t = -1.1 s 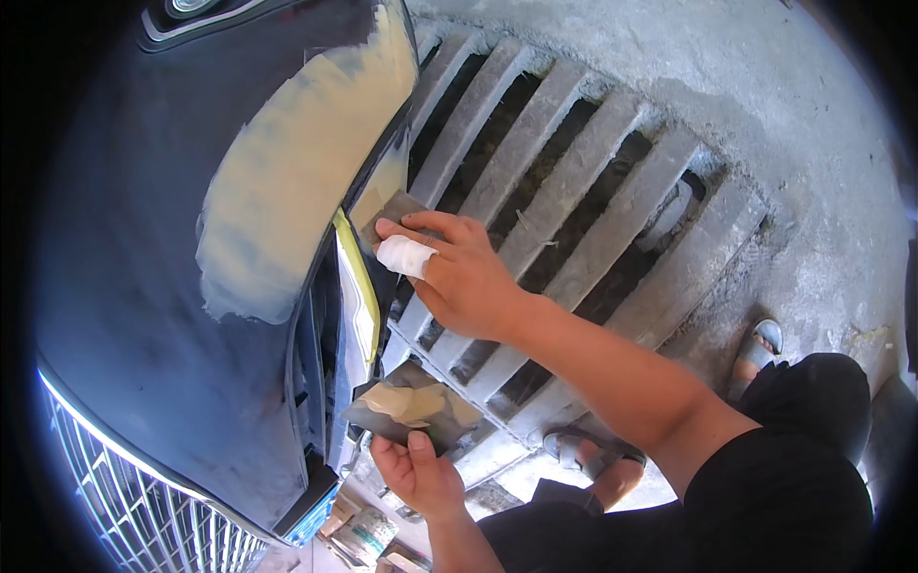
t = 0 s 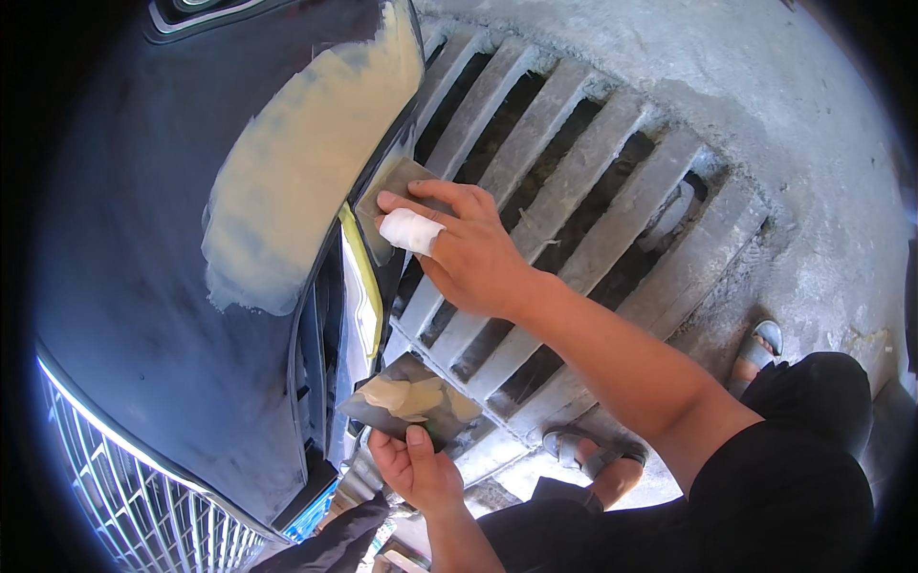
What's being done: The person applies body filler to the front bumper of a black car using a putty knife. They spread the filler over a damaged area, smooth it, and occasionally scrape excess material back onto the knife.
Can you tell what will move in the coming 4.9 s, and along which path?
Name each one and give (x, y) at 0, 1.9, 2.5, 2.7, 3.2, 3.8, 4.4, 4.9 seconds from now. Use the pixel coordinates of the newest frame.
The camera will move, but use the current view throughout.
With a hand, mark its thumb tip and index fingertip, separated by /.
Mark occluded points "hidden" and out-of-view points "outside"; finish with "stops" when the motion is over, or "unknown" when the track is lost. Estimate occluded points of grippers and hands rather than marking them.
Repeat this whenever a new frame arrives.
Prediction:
small metal putty scraper: (399, 193) (406, 209) (416, 223) (410, 217) (415, 236) (423, 254) (425, 238) (411, 191)
right hand: (428, 251)/(387, 229) (432, 267)/(389, 257) (439, 280)/(397, 268) (433, 276)/(393, 265) (434, 292)/(395, 284) (443, 306)/(410, 292) (453, 282)/(415, 266) (431, 247)/(396, 227)

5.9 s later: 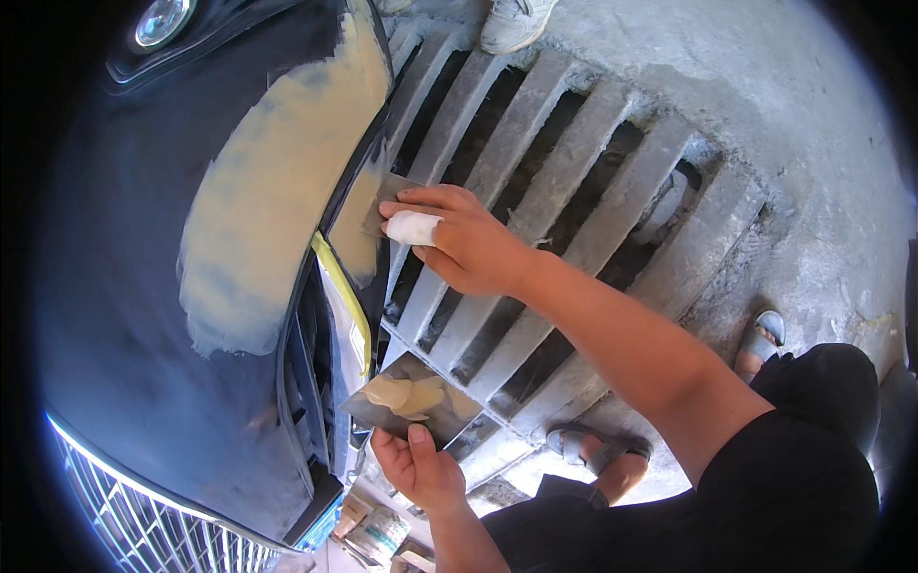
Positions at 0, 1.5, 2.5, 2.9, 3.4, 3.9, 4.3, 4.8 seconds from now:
small metal putty scraper: (393, 199) (398, 153) (389, 252) (371, 231) (372, 224) (385, 235) (387, 202) (476, 351)
wide metal plate with filler: (413, 401) (406, 402) (401, 392) (398, 399) (397, 402) (399, 399) (398, 401) (394, 376)
left hand: (413, 431)/(388, 406) (409, 433)/(383, 409) (403, 421)/(376, 399) (402, 425)/(375, 404) (400, 430)/(375, 409) (401, 428)/(377, 407) (401, 428)/(375, 406) (401, 408)/(373, 385)
right hand: (420, 246)/(388, 227) (427, 201)/(399, 173) (421, 291)/(387, 267) (404, 292)/(365, 260) (410, 283)/(368, 262) (418, 286)/(375, 271) (413, 263)/(376, 239) (510, 369)/(451, 334)

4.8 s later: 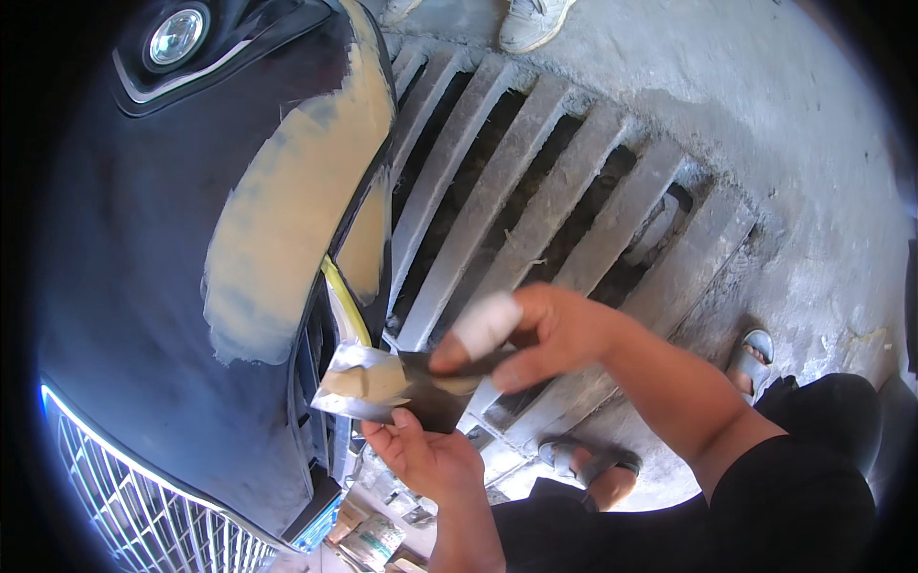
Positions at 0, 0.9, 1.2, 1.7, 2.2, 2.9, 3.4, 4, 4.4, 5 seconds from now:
small metal putty scraper: (466, 367) (407, 169) (398, 185) (410, 170) (407, 171) (398, 279) (390, 270) (389, 287) (409, 307) (452, 289)
wide metal plate with filler: (393, 387) (382, 404) (383, 404) (382, 405) (385, 405) (373, 405) (361, 421) (357, 432) (351, 414) (330, 438)
left hand: (398, 416)/(373, 394) (390, 432)/(356, 410) (390, 432)/(355, 409) (386, 431)/(354, 411) (385, 431)/(355, 410) (377, 429)/(344, 408) (369, 443)/(330, 425) (365, 458)/(331, 437) (371, 443)/(327, 429) (337, 466)/(295, 457)
right hand: (496, 383)/(445, 351) (431, 212)/(405, 187) (422, 227)/(401, 204) (426, 218)/(407, 188) (424, 212)/(406, 180) (419, 305)/(396, 275) (406, 316)/(384, 286) (407, 335)/(384, 313) (451, 348)/(420, 323) (453, 286)/(433, 269)

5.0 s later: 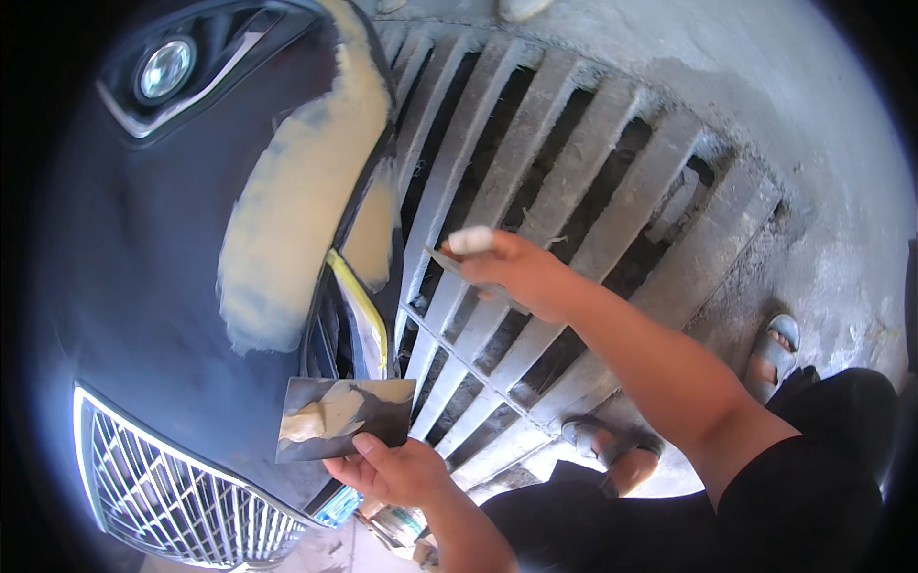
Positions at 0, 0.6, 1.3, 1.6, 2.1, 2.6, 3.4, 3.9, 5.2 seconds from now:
small metal putty scraper: (462, 272) (426, 284) (406, 276) (437, 260) (445, 258) (442, 254) (390, 198) (389, 179) (432, 207)
wide metal plate with filler: (346, 417) (198, 480) (201, 471) stops
left hand: (351, 443)/(314, 435) (201, 501)/(170, 466) (201, 485)/(170, 455) stops
right hand: (462, 269)/(444, 253) (413, 264)/(403, 251) (397, 280)/(389, 256) (422, 234)/(411, 225) (426, 230)/(416, 221) (423, 227)/(411, 218) (387, 199)/(385, 188) (394, 180)/(390, 171) (418, 176)/(408, 168)

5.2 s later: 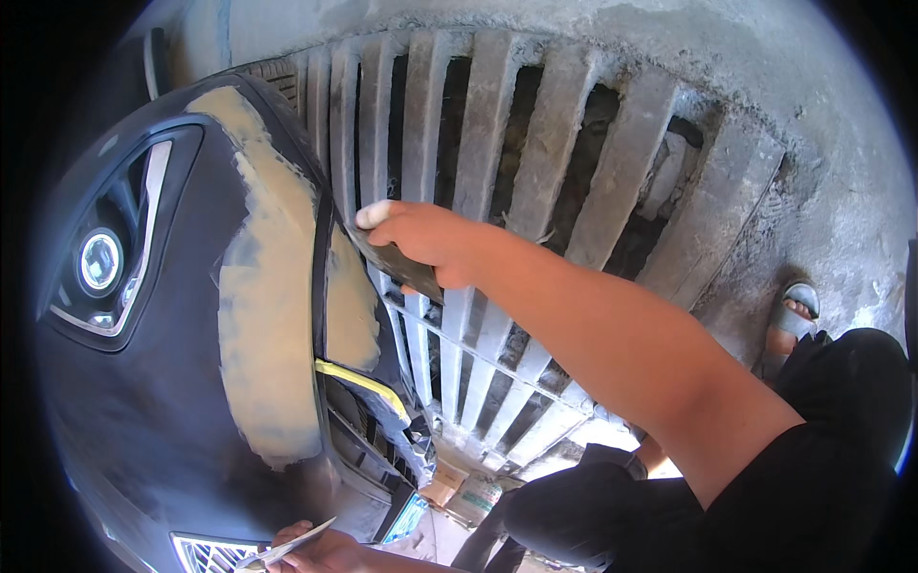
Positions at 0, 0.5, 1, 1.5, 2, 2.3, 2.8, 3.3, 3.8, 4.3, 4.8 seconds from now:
small metal putty scraper: (399, 265) (390, 262) (388, 278) (413, 290) (414, 287) (408, 307) (400, 310) (406, 323) (404, 313) (400, 312) (404, 328)
right hand: (373, 244)/(364, 229) (365, 243)/(356, 229) (376, 264)/(360, 247) (392, 278)/(375, 262) (398, 274)/(381, 258) (395, 301)/(377, 281) (405, 317)/(387, 299) (414, 333)/(397, 310) (412, 324)/(395, 306) (410, 331)/(395, 310) (405, 342)/(390, 313)

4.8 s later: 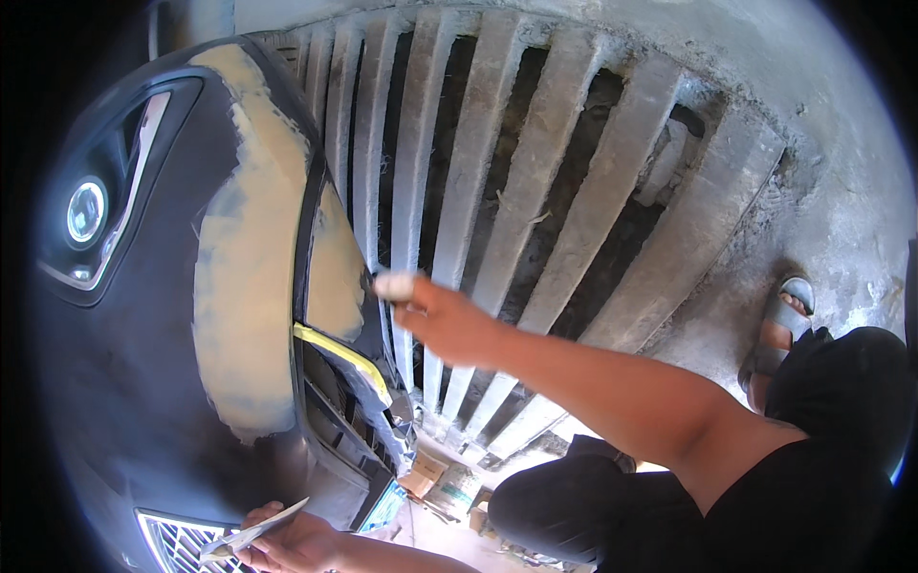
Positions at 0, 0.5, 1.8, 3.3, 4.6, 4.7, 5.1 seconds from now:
small metal putty scraper: (390, 299) (386, 297) (384, 207) (382, 226) (408, 261) (400, 250) (359, 264)
wide metal plate with filler: (254, 531) (253, 529) (259, 516) (268, 519) stops
left hand: (254, 536)/(226, 529) (255, 535)/(224, 527) (268, 528)/(247, 524) (271, 526)/(246, 521) (268, 525)/(244, 524) stops
right hand: (390, 313)/(376, 284) (382, 305)/(373, 274) (383, 231)/(373, 200) (378, 237)/(366, 209) (388, 238)/(379, 225) (375, 224)/(368, 216) (360, 281)/(350, 261)

